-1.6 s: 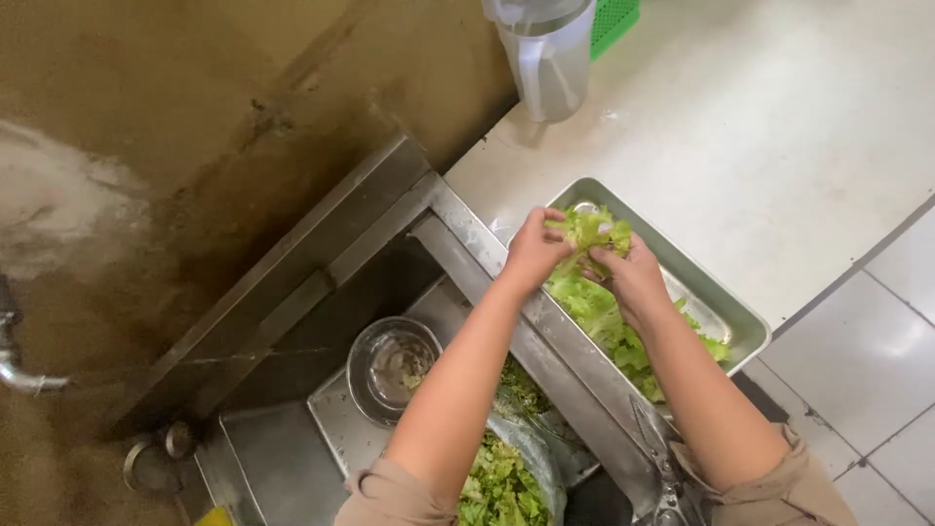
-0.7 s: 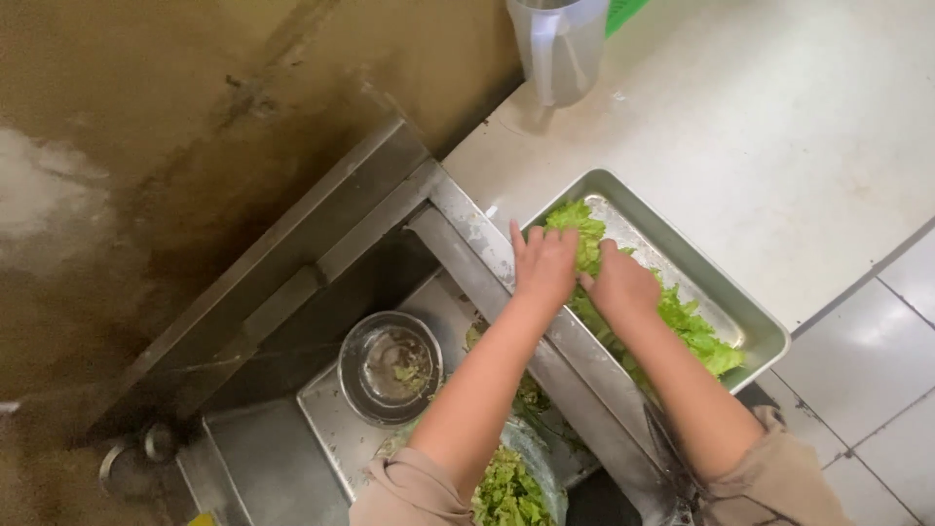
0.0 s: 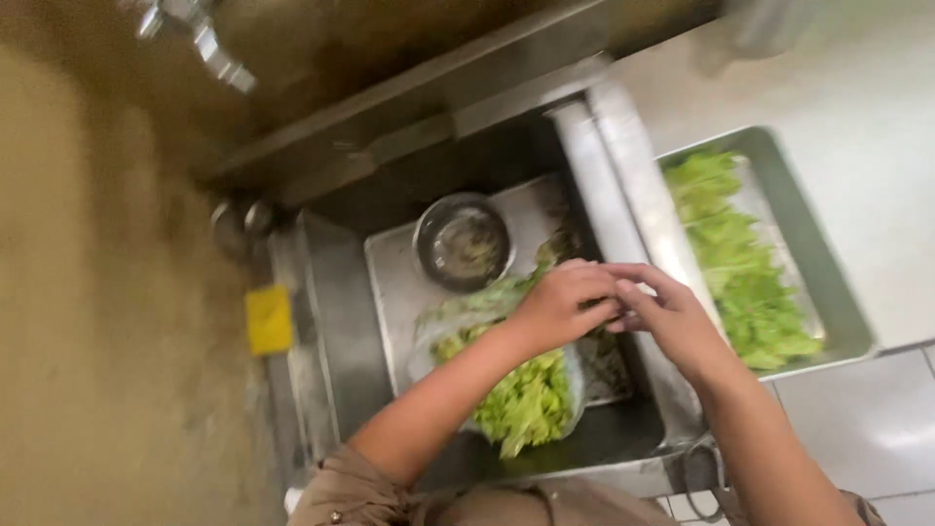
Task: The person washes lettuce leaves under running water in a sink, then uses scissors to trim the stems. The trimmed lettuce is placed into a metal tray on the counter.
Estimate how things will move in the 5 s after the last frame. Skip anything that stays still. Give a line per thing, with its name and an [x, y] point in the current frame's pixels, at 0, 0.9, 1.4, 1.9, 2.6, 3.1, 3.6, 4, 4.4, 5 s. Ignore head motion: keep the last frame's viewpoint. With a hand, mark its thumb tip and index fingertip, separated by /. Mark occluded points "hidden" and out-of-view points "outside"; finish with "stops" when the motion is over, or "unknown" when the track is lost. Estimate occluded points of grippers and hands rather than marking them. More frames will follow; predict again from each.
large green lettuce leaf: hidden [471, 374] [513, 354] [502, 359] [527, 368] [461, 369] [470, 383] [470, 401] [437, 398] [463, 414]
left hand: [623, 299]/[626, 300] [456, 393]/[464, 371] [489, 417]/[472, 372] [449, 394]/[454, 369] [467, 369]/[477, 366] [429, 352]/[418, 322] [451, 392]/[451, 375] [441, 413]/[438, 392] [418, 442]/[426, 397] [462, 427]/[456, 378]
right hand: [621, 281]/[607, 268] [477, 407]/[472, 362] [535, 408]/[522, 378] [521, 397]/[517, 383] [559, 390]/[546, 377] [474, 376]/[477, 362] [480, 372]/[480, 357] [491, 368]/[495, 349] [446, 389]/[462, 366] [444, 390]/[472, 382]

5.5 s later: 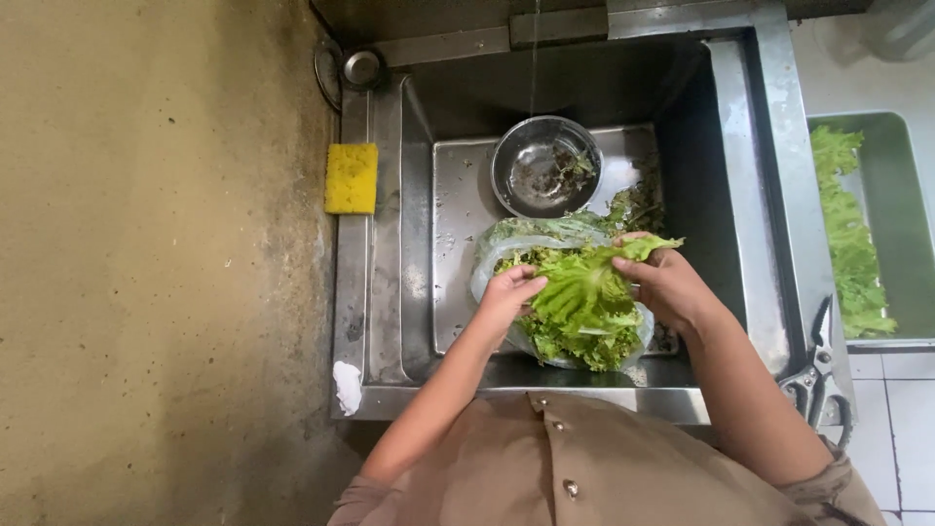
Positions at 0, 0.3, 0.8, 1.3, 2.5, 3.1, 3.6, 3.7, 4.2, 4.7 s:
large green lettuce leaf: [587, 285] [568, 320] [545, 297] [567, 225] [584, 287] [602, 292] [620, 319] [626, 324] [660, 322] [681, 267]
metal kitchen scissors: [820, 368] [820, 368] [820, 368] [820, 368] [828, 367] [761, 320] [755, 345] [763, 346] [828, 349] [887, 327]
left hand: [548, 280]/[540, 272] [589, 296]/[573, 256] [557, 254]/[550, 240] [567, 252]/[552, 227] [578, 255]/[568, 237] [607, 240]/[605, 233] [648, 257]/[642, 265] [658, 259]/[654, 261] [723, 263]/[666, 243] [660, 230]/[657, 225]
right hand: [614, 263]/[616, 262] [570, 283]/[584, 276] [561, 276]/[573, 256] [580, 234]/[573, 194] [793, 403]/[850, 374] [715, 341]/[734, 303] [689, 355]/[678, 312] [690, 352]/[682, 315] [722, 346]/[730, 340] [787, 341]/[835, 325]

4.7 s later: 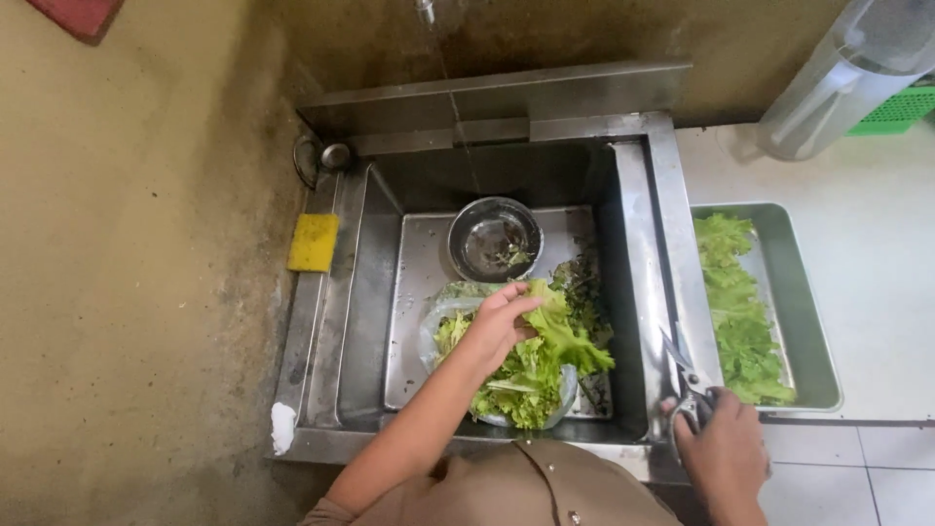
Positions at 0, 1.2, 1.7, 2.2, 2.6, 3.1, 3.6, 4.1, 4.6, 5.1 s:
large green lettuce leaf: [561, 332] [546, 347] [546, 352] [530, 341] [528, 338] [522, 327] [519, 331] [521, 328] [530, 336] [529, 342]
metal kitchen scissors: [690, 386] [624, 394] [624, 394] [624, 394] [624, 394] [697, 391] [669, 375] [569, 322] [581, 336] [583, 356]
left hand: [542, 300]/[544, 295] [527, 313]/[534, 304] [547, 333]/[526, 293] [537, 326]/[532, 311] [523, 313]/[495, 291] [505, 303]/[501, 291] [508, 312]/[493, 294] [523, 324]/[524, 305] [529, 341]/[534, 311] [531, 347]/[539, 322]
right hand: [670, 406]/[717, 395] [592, 356]/[594, 330] [545, 329]/[546, 323] [554, 324]/[558, 314] [639, 345]/[645, 362] [695, 449]/[738, 423] [703, 420]/[702, 397] [587, 421]/[610, 366] [597, 435]/[612, 391] [598, 440]/[608, 404]

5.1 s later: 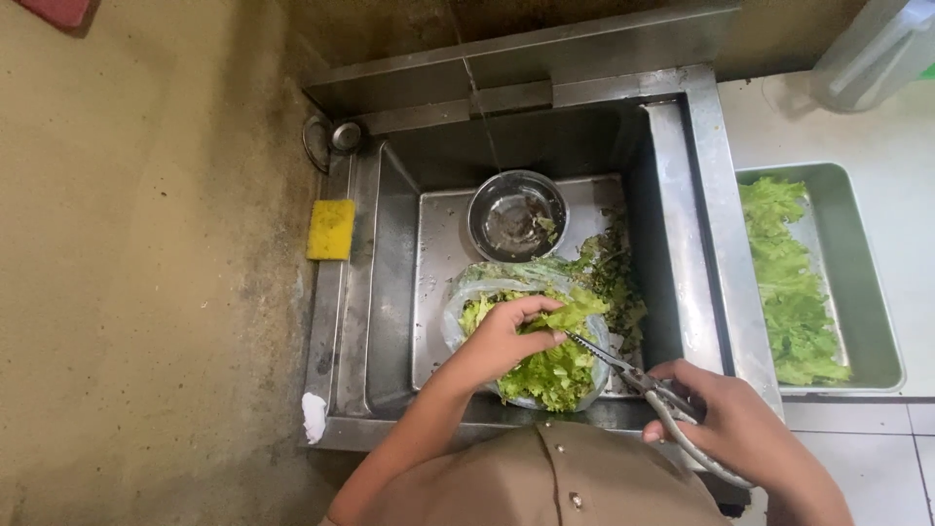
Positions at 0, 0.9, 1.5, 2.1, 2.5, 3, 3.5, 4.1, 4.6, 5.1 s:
large green lettuce leaf: [561, 332] [554, 352] [556, 353] [538, 332] [539, 334] [544, 335] [536, 335] [541, 340] stops
metal kitchen scissors: [646, 386] [648, 427] [639, 409] [654, 394] [645, 400] [619, 408] [662, 419] [633, 415] [630, 409] [668, 391]
left hand: [564, 338]/[572, 309] [564, 348]/[575, 323] [561, 347]/[568, 312] [542, 304]/[532, 279] [549, 323]/[535, 275] [559, 328]/[547, 296] [549, 316]/[543, 303] [537, 301]/[526, 300] [545, 305]/[499, 308] [554, 324]/[504, 287]
right hand: [638, 432]/[647, 392] [656, 429]/[653, 400] [658, 428]/[654, 391] [661, 413]/[652, 382] [624, 416]/[632, 371] [608, 417]/[616, 389] [663, 413]/[631, 389] [621, 418]/[619, 394] [616, 415]/[622, 401] [632, 416]/[653, 368]

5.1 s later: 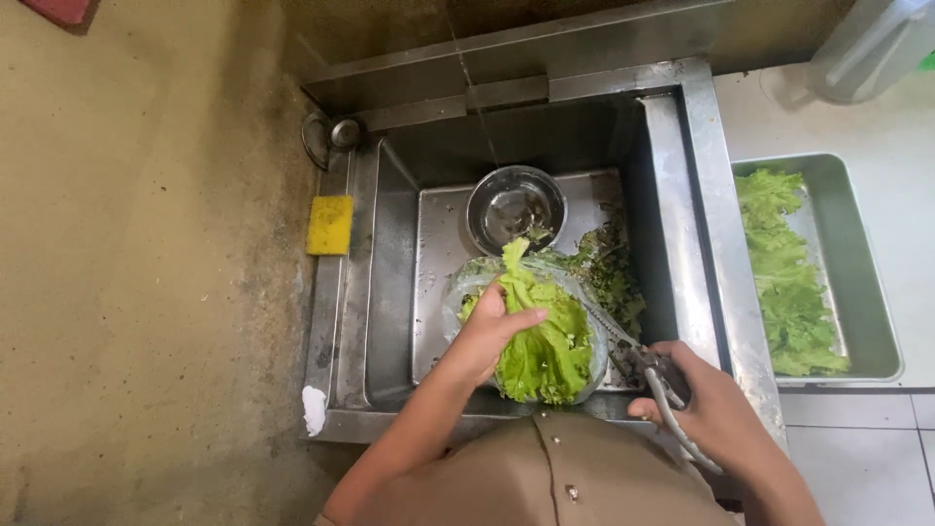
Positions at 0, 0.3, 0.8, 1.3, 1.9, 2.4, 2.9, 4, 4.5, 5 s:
large green lettuce leaf: [541, 330] [540, 330] [538, 323] [529, 321] [549, 331] [548, 329] [532, 313] [539, 340] [532, 329] [510, 329]
metal kitchen scissors: [644, 362] [640, 362] [672, 366] [635, 381] [616, 373] [611, 367] [635, 363] [639, 306] [641, 310] [627, 337]
left hand: [549, 314]/[500, 279] [555, 318]/[507, 276] [541, 304]/[494, 295] [513, 293]/[517, 297] [528, 304]/[547, 305] [530, 306]/[538, 306] [500, 299]/[512, 296] [523, 341]/[524, 294] [526, 327]/[506, 336] [508, 327]/[512, 317]
right hand: [627, 405]/[649, 358] [628, 410]/[648, 357] [666, 401]/[657, 357] [635, 427]/[631, 384] [602, 397]/[610, 369] [594, 396]/[609, 369] [633, 373]/[605, 366] [584, 343]/[611, 300] [590, 343]/[608, 308] [600, 359]/[626, 329]

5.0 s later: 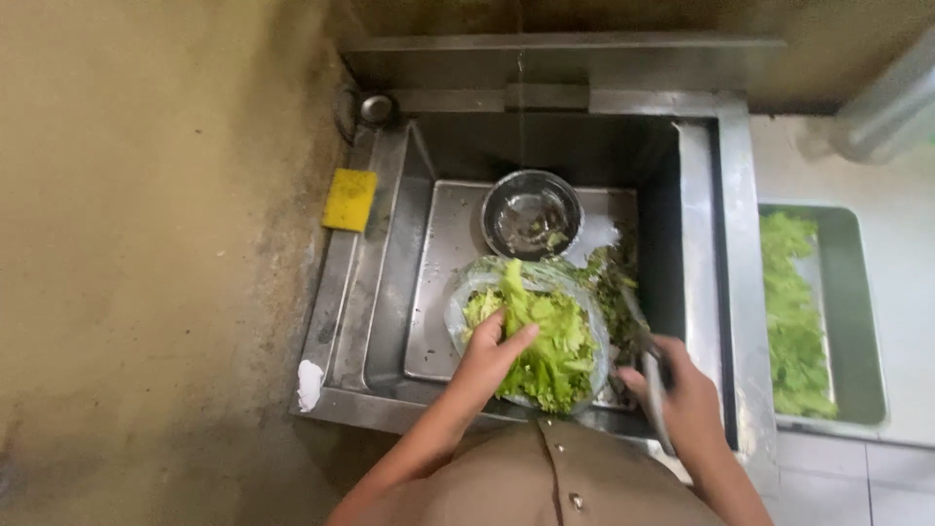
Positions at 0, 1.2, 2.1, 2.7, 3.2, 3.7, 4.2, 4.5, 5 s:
large green lettuce leaf: [538, 329] [537, 314] [536, 328] [523, 322] [519, 230] [514, 105] [517, 94] [523, 86] [516, 76]
metal kitchen scissors: [647, 354] [732, 398] [737, 401] [743, 391] hidden hidden hidden hidden hidden
left hand: [538, 327]/[539, 318] [521, 301]/[491, 285] [529, 316]/[530, 302] [506, 302]/[499, 283] [513, 213]/[512, 215] [504, 72]/[507, 73] [499, 80]/[501, 79] [491, 60]/[517, 78] [498, 56]/[495, 70]
right hand: [621, 371]/[645, 346] [715, 424]/[758, 399] [715, 429]/[767, 401] [713, 388]/[769, 361] [515, 190]/[521, 178] [489, 73]/[505, 63] [489, 45]/[509, 45] [505, 18]/[523, 30] [506, 29]/[526, 24]

